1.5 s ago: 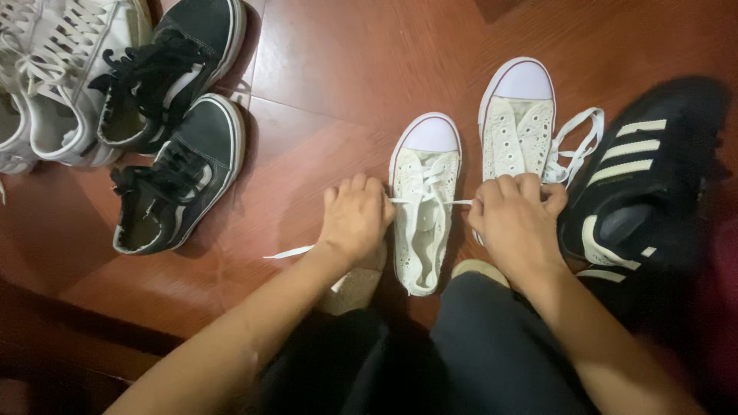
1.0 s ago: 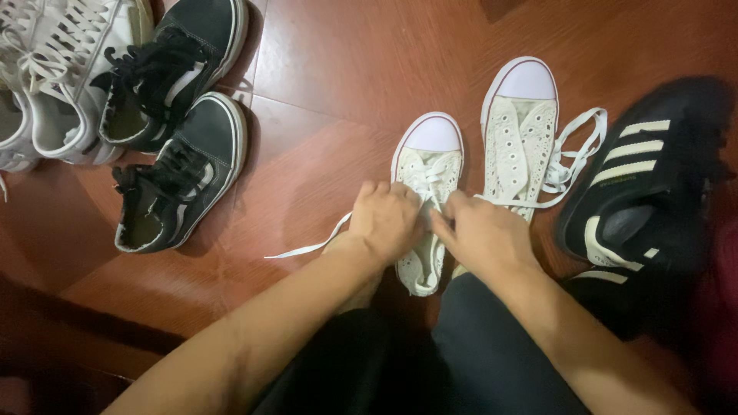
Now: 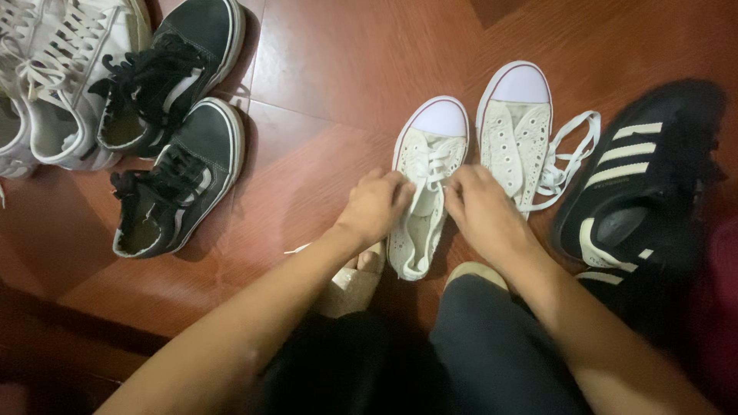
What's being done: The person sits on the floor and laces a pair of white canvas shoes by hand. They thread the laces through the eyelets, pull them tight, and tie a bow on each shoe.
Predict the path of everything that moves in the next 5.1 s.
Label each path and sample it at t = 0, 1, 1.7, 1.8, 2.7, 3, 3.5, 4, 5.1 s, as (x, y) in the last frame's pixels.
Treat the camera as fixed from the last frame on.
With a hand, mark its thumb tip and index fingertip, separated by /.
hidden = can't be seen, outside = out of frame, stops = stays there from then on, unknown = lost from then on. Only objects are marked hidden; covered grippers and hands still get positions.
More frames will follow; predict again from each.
white shoelace: (431, 174) (433, 178) (433, 172) (432, 173) (429, 177) (433, 179) (462, 188) (467, 159) (455, 171)
left hand: (410, 187)/(403, 189) (390, 185)/(380, 194) (419, 200)/(407, 185) (411, 199)/(404, 185) (406, 201)/(394, 181) (407, 203)/(406, 181) (467, 206)/(461, 194) (470, 167)/(473, 162) (456, 179)/(457, 180)
right hand: (445, 190)/(453, 187) (466, 193)/(462, 193) (439, 192)/(453, 200) (445, 194)/(457, 205) (451, 214)/(460, 191) (454, 213)/(457, 212) (484, 183)/(486, 186) (443, 212)/(439, 196) (472, 173)/(448, 175)

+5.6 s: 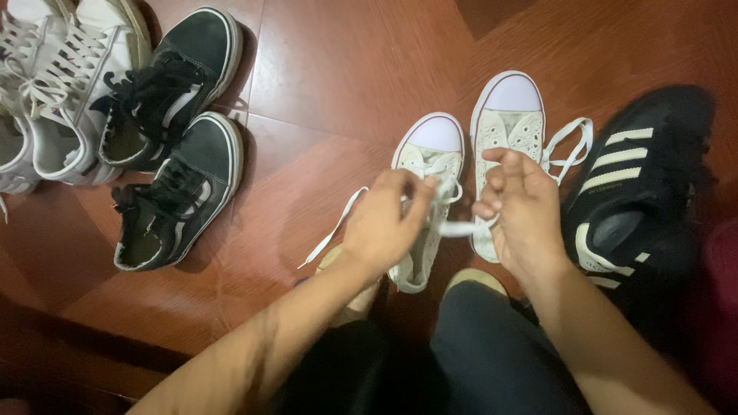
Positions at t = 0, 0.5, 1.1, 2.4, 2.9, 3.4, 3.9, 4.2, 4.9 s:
white shoelace: (443, 202) (425, 192) (417, 193) (418, 190) (410, 186) (419, 194) (401, 201) (401, 201) (407, 195)
left hand: (436, 179)/(415, 192) (403, 216)/(398, 213) (395, 214)/(397, 205) (398, 206)/(398, 214) (388, 164)/(399, 177) (401, 213)/(396, 214) (330, 229)/(320, 230) (351, 215)/(333, 220) (342, 148)/(353, 162)
right hand: (510, 145)/(479, 149) (456, 176)/(446, 171) (418, 208)/(414, 208) (412, 208)/(404, 204) (400, 219)/(402, 210) (393, 246)/(386, 243) (429, 223)/(444, 236) stops

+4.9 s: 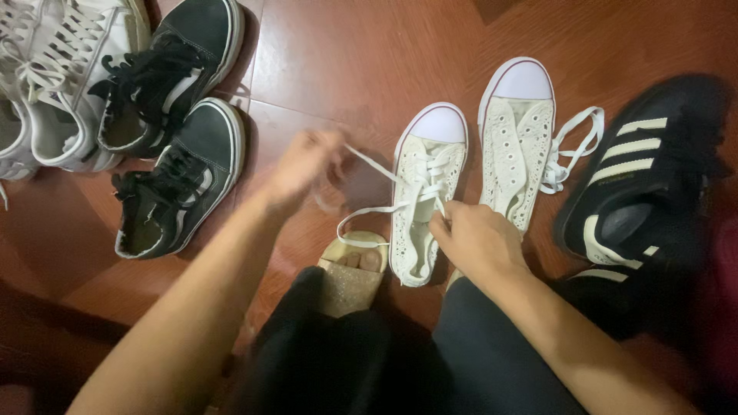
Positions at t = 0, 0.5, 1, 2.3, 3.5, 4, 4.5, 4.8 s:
white shoelace: (409, 188) (402, 183) (406, 187) (430, 172) (433, 178) stops
left hand: (344, 140)/(354, 154) (219, 95)/(233, 72) (290, 79)/(290, 78) (421, 197)/(424, 195) (416, 202)/(428, 196) (423, 204)/(425, 201) (432, 210)/(428, 207) (432, 220)/(425, 186)
right hand: (434, 216)/(447, 228) (436, 214)/(451, 227) (430, 213)/(449, 217) (444, 207)/(442, 205) (445, 209)/(443, 204) (445, 207)/(439, 206) (449, 209)/(445, 201) (450, 207)/(450, 203)

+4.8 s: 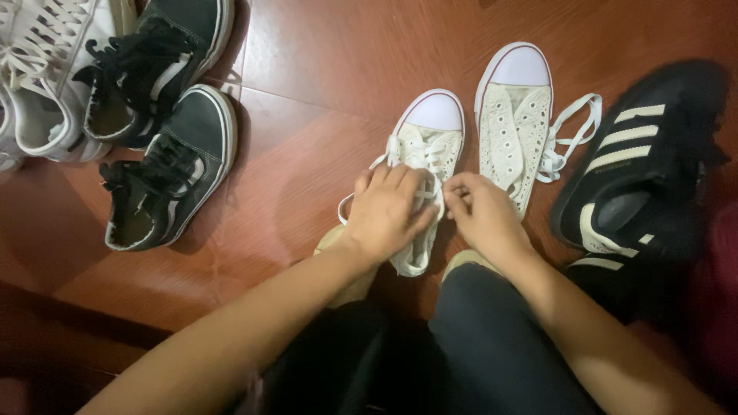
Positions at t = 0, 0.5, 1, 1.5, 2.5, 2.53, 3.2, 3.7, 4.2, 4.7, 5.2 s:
white shoelace: (434, 171) (434, 186) (434, 184) (428, 172) (428, 169) (428, 169) (428, 175) (429, 175) stops
left hand: (431, 210)/(424, 176) (403, 218)/(407, 162) (404, 213)/(403, 165) (418, 198)/(399, 208) (421, 200)/(402, 180) (421, 201)/(402, 182) (401, 199)/(392, 190) (409, 188)/(403, 183) (391, 171)/(391, 188) (391, 179)/(379, 193) (394, 147)/(426, 128)
right hand: (449, 197)/(449, 193) (543, 143)/(541, 143) (512, 176)/(521, 183) (447, 208)/(451, 195) (432, 204)/(446, 188) (432, 201)/(446, 190) (446, 194)/(462, 210) (450, 199)/(454, 195) (459, 202)/(452, 189) (479, 203)/(461, 189) (470, 163)/(434, 140)

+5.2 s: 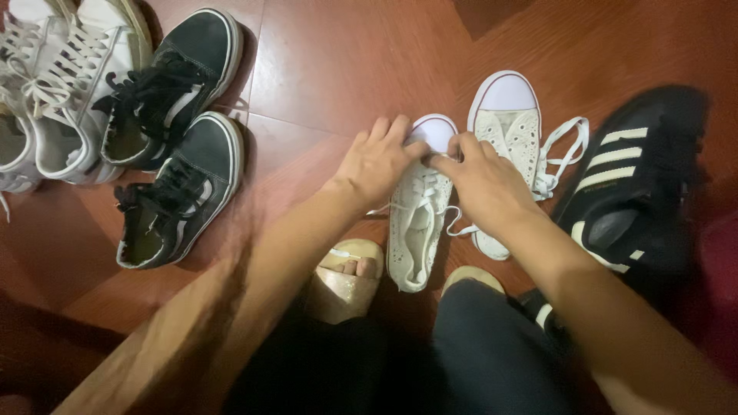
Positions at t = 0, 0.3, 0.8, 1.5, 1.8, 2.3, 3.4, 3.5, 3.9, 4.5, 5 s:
left hand: (393, 167)/(422, 149) (399, 161)/(426, 149) (390, 170)/(415, 145) (417, 211)/(409, 228) (399, 201)/(408, 219) (371, 201)/(371, 220) (405, 222)/(398, 219) (408, 223)/(397, 219) (397, 230)/(388, 216) (414, 224)/(398, 209) (392, 213)/(391, 203)
right hand: (465, 182)/(430, 161) (471, 169)/(445, 161) (465, 167)/(454, 150) (435, 219)/(444, 222) (463, 200)/(451, 219) (465, 212)/(459, 234) (415, 214)/(429, 221) (424, 218)/(434, 223) (442, 218)/(458, 228) (431, 215)/(456, 224) (441, 212)/(456, 229)

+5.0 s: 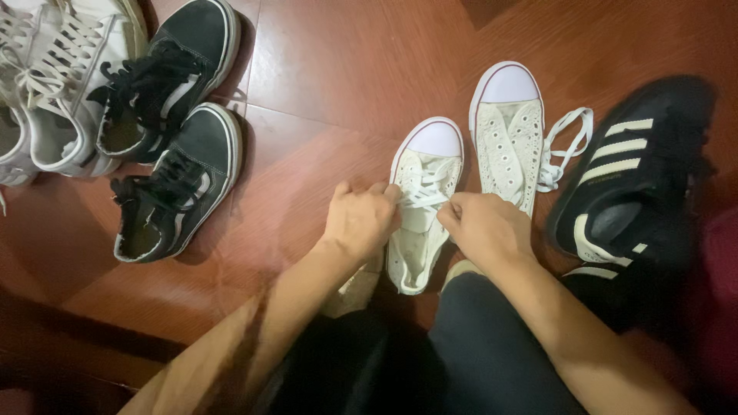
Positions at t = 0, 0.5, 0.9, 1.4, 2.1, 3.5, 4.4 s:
white shoelace: (424, 196) (426, 204) (426, 208) (433, 209) (420, 206) stops
left hand: (392, 210)/(392, 200) (392, 232)/(391, 210) (359, 193)/(358, 219) (403, 215)/(375, 213) (394, 223)/(393, 217) (399, 225)/(406, 229) (400, 228)/(404, 226)
right hand: (442, 209)/(457, 226) (441, 242)/(448, 219) (494, 230)/(492, 250) (654, 141)/(624, 155) (455, 201)/(446, 191) (409, 226)/(417, 223) (416, 232)/(422, 220)

